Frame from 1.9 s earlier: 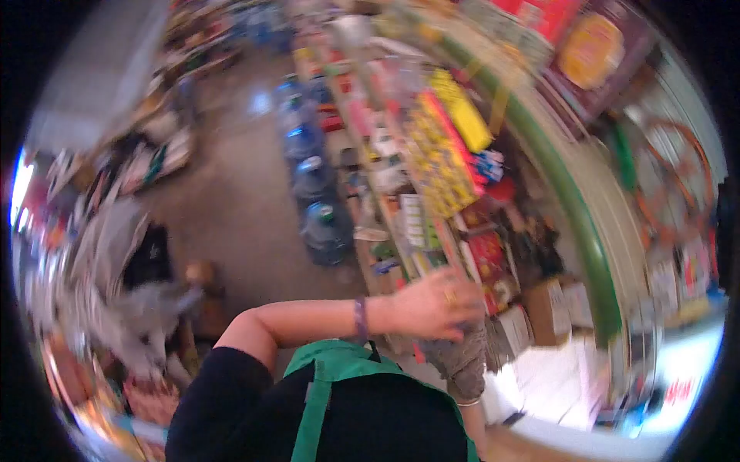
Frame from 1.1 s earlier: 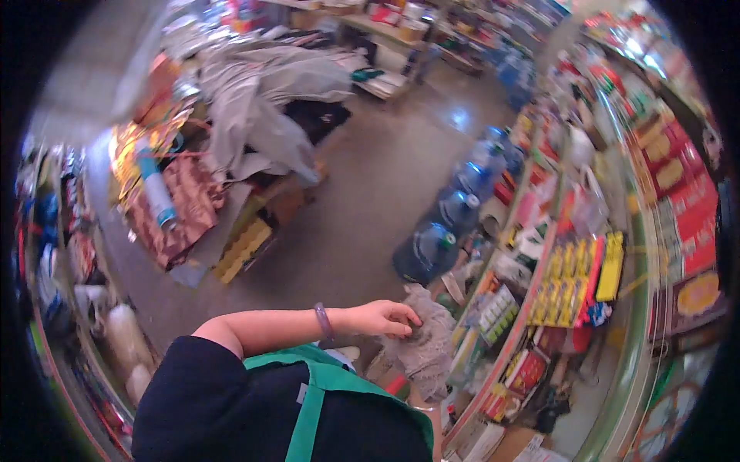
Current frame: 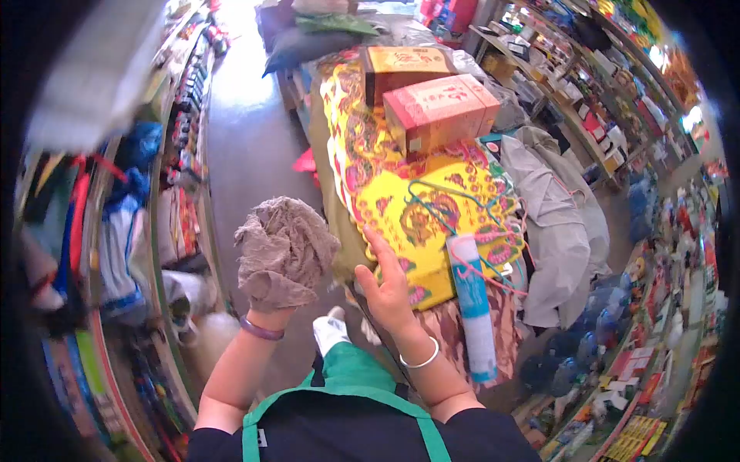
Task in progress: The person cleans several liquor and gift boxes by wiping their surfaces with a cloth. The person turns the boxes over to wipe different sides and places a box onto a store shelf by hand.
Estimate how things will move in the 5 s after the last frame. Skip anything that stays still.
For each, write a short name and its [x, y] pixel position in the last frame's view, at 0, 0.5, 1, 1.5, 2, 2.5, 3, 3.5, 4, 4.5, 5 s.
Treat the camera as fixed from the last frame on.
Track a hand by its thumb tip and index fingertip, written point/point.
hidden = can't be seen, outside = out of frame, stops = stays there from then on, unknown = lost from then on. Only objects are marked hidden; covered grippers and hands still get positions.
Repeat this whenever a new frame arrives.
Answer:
gray cleaning cloth: [284, 252] [451, 137] [451, 80] [429, 99] [428, 153] [462, 149] [420, 94] [354, 83] [405, 129] [407, 110] [441, 101]
pink liquor gift box with yellow ribbon: [442, 113] [442, 113] [437, 115] [445, 104] [439, 102] [440, 92] [438, 83] [425, 62] [432, 86] stops
left hand: [263, 241]/[291, 213] [385, 119]/[384, 76] [390, 111]/[398, 85] [385, 106]/[395, 93] [400, 105]/[411, 94] [399, 105]/[410, 93] [395, 104]/[405, 104] [345, 70]/[364, 82] [416, 135]/[425, 129] [411, 100]/[414, 96] [447, 102]/[447, 100]
right hand: [354, 267]/[366, 229] [450, 129]/[440, 122] [444, 86]/[456, 76] [424, 107]/[437, 108] [431, 144]/[438, 140] [444, 142]/[442, 141] [391, 106]/[403, 94] [384, 77]/[407, 73] [419, 101]/[446, 95] stops

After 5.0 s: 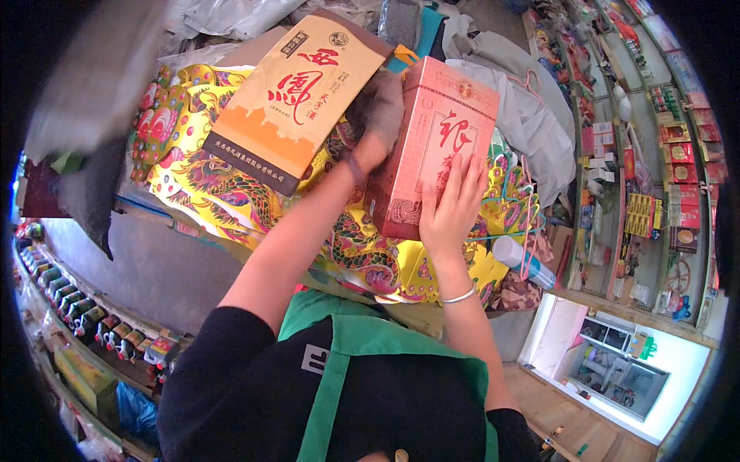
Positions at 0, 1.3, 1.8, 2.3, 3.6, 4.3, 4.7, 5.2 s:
gray cleaning cloth: [380, 104] [436, 167] [391, 146] [392, 92] [394, 96] [362, 242] [403, 266] [432, 275]
pink liquor gift box with yellow ribbon: [437, 150] [466, 168] [452, 165] [441, 174] [438, 171] [442, 180] [441, 183] [442, 189]
left hand: [392, 101]/[386, 95] [456, 191]/[457, 168] [403, 155]/[403, 141] [399, 88]/[398, 71] [408, 89]/[410, 64] [365, 216]/[386, 207] [393, 226]/[417, 213] [411, 232]/[442, 223]
right hand: [429, 181]/[462, 154] [479, 186]/[512, 160] [483, 182]/[463, 162] [462, 179]/[479, 157] stops

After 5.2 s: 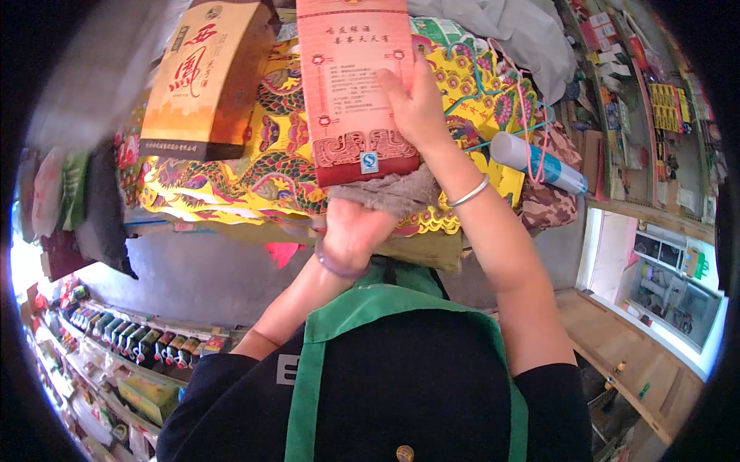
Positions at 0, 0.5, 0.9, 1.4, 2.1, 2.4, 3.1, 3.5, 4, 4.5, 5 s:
gray cleaning cloth: [387, 193] [275, 201] [260, 208] [468, 123] [439, 109] [546, 108] [379, 211] [335, 63] [291, 148] [370, 318] [339, 45]
pink liquor gift box with yellow ribbon: [361, 90] [356, 84] [340, 75] [340, 75] [363, 47] [355, 71] [362, 88] [359, 119] [368, 95] [361, 84] [361, 92]
left hand: [345, 150]/[378, 128] [230, 178]/[262, 159] [232, 219]/[278, 174] [292, 59]/[274, 37] [314, 71]/[265, 33] [323, 147]/[261, 97] [319, 176]/[280, 145] [339, 195]/[295, 173] [327, 178]/[260, 146] [324, 177]/[281, 162] [329, 182]/[293, 165]
right hand: [376, 73]/[397, 46] [376, 70]/[392, 47] [401, 165]/[379, 118] [473, 102]/[446, 88] [439, 107]/[430, 82] [515, 122]/[513, 87] [435, 252]/[400, 220] [363, 5]/outside [329, 107]/[281, 90] [423, 286]/[382, 264] [346, 66]/[334, 33]

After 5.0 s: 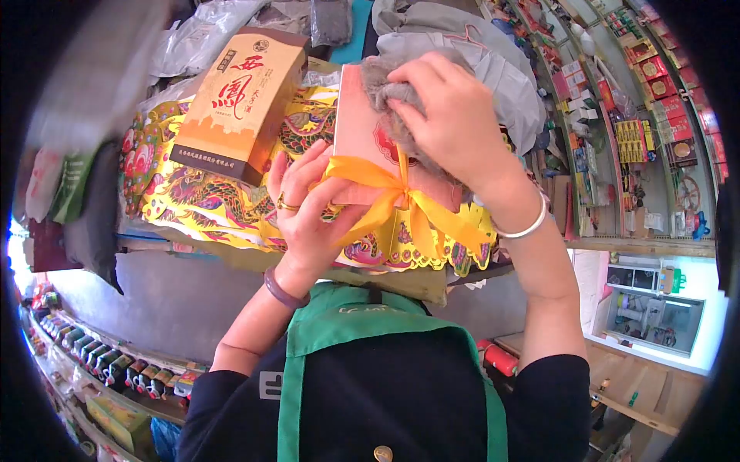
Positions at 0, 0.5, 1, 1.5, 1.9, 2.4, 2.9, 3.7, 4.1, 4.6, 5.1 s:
gray cleaning cloth: [399, 104] [426, 124] [509, 164] [469, 272] [484, 188] [460, 178] [443, 171] [200, 134] [184, 144] [208, 132] [280, 76]
pink liquor gift box with yellow ribbon: [395, 139] [396, 141] [397, 134] [395, 138] [412, 167] [368, 142] [402, 132] [387, 126] stops
gold and brown liquor box: [240, 104] [240, 104] [240, 104] [240, 104] [240, 104] [240, 104] [240, 104] [238, 88] [239, 98] [236, 92] [226, 92]
left hand: [366, 203]/[350, 184] [362, 203]/[352, 180] [369, 193]/[325, 146] [369, 200]/[293, 142] [371, 215]/[307, 165] [321, 200]/[313, 183] [360, 101]/[363, 109] [208, 175]/[175, 136] [208, 172]/[181, 139] [208, 174]/[185, 132] [206, 174]/[193, 134]
right hand: [400, 119]/[398, 95] [414, 85]/[413, 67] [512, 131]/[499, 110] [488, 231]/[471, 227] [500, 152]/[487, 132] [419, 156]/[415, 134] [456, 143]/[455, 137] [201, 127]/[188, 97] [176, 137]/[163, 115] [206, 102]/[192, 78] [284, 47]/[296, 28]

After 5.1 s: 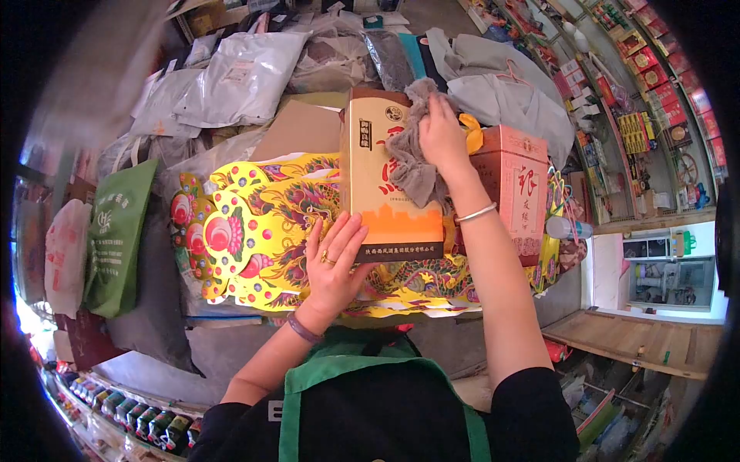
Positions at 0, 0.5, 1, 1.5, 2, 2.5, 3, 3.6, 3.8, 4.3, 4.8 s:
gray cleaning cloth: [416, 148] [413, 156] [408, 241] [422, 159] [440, 225] [434, 223] [413, 144] [287, 277] [278, 243] [376, 111] [367, 99]
gold and brown liquor box: [393, 176] [387, 178] [399, 186] [420, 180] [424, 175] [435, 182] [426, 187] [373, 204] [376, 182] [394, 181] [399, 182]
left hand: [369, 262]/[362, 225] [367, 262]/[363, 227] [374, 264]/[321, 211] [371, 223]/[352, 184] [366, 215]/[346, 182] [371, 216]/[351, 183] [370, 217]/[354, 179] [258, 265]/[302, 249] [284, 254]/[306, 239] [365, 129]/[371, 117] [384, 129]/[385, 122]
right hand: [420, 117]/[425, 95] [411, 154]/[410, 123] [429, 262]/[419, 240] [440, 169]/[427, 152] [424, 210]/[424, 187] [425, 215]/[424, 195] [422, 177]/[414, 155] [330, 305]/[314, 266] [414, 202]/[441, 170] [428, 205]/[453, 177] [435, 212]/[458, 182]

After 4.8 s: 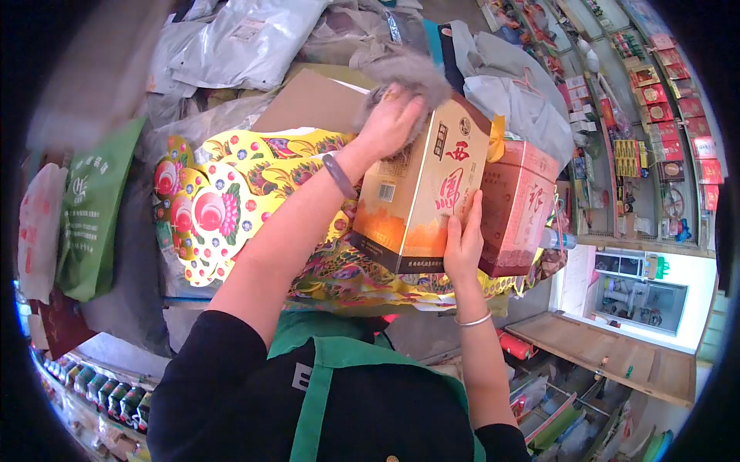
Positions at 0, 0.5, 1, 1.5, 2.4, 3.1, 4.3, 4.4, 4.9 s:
gray cleaning cloth: [402, 87] [429, 93] [427, 108] [440, 116] [361, 304] [415, 263] [359, 265] [363, 265] [464, 239]
gold and brown liquor box: [425, 182] [438, 186] [443, 182] [428, 193] [444, 203] [444, 200] [439, 211] [434, 209] [437, 197]
left hand: [416, 123]/[416, 114] [435, 122]/[432, 118] [420, 143]/[417, 118] [430, 159]/[438, 129] [358, 286]/[378, 281] [408, 185]/[420, 152] [402, 182]/[412, 149] [401, 179]/[411, 147] [406, 177]/[405, 136]
right hand: [455, 217]/[480, 191] [470, 224]/[489, 200] [471, 223]/[492, 201] [452, 217]/[483, 193] [428, 310]/[455, 273] [418, 276]/[421, 253] [357, 264]/[365, 257] [368, 264]/[378, 258] [483, 223]/[475, 210]

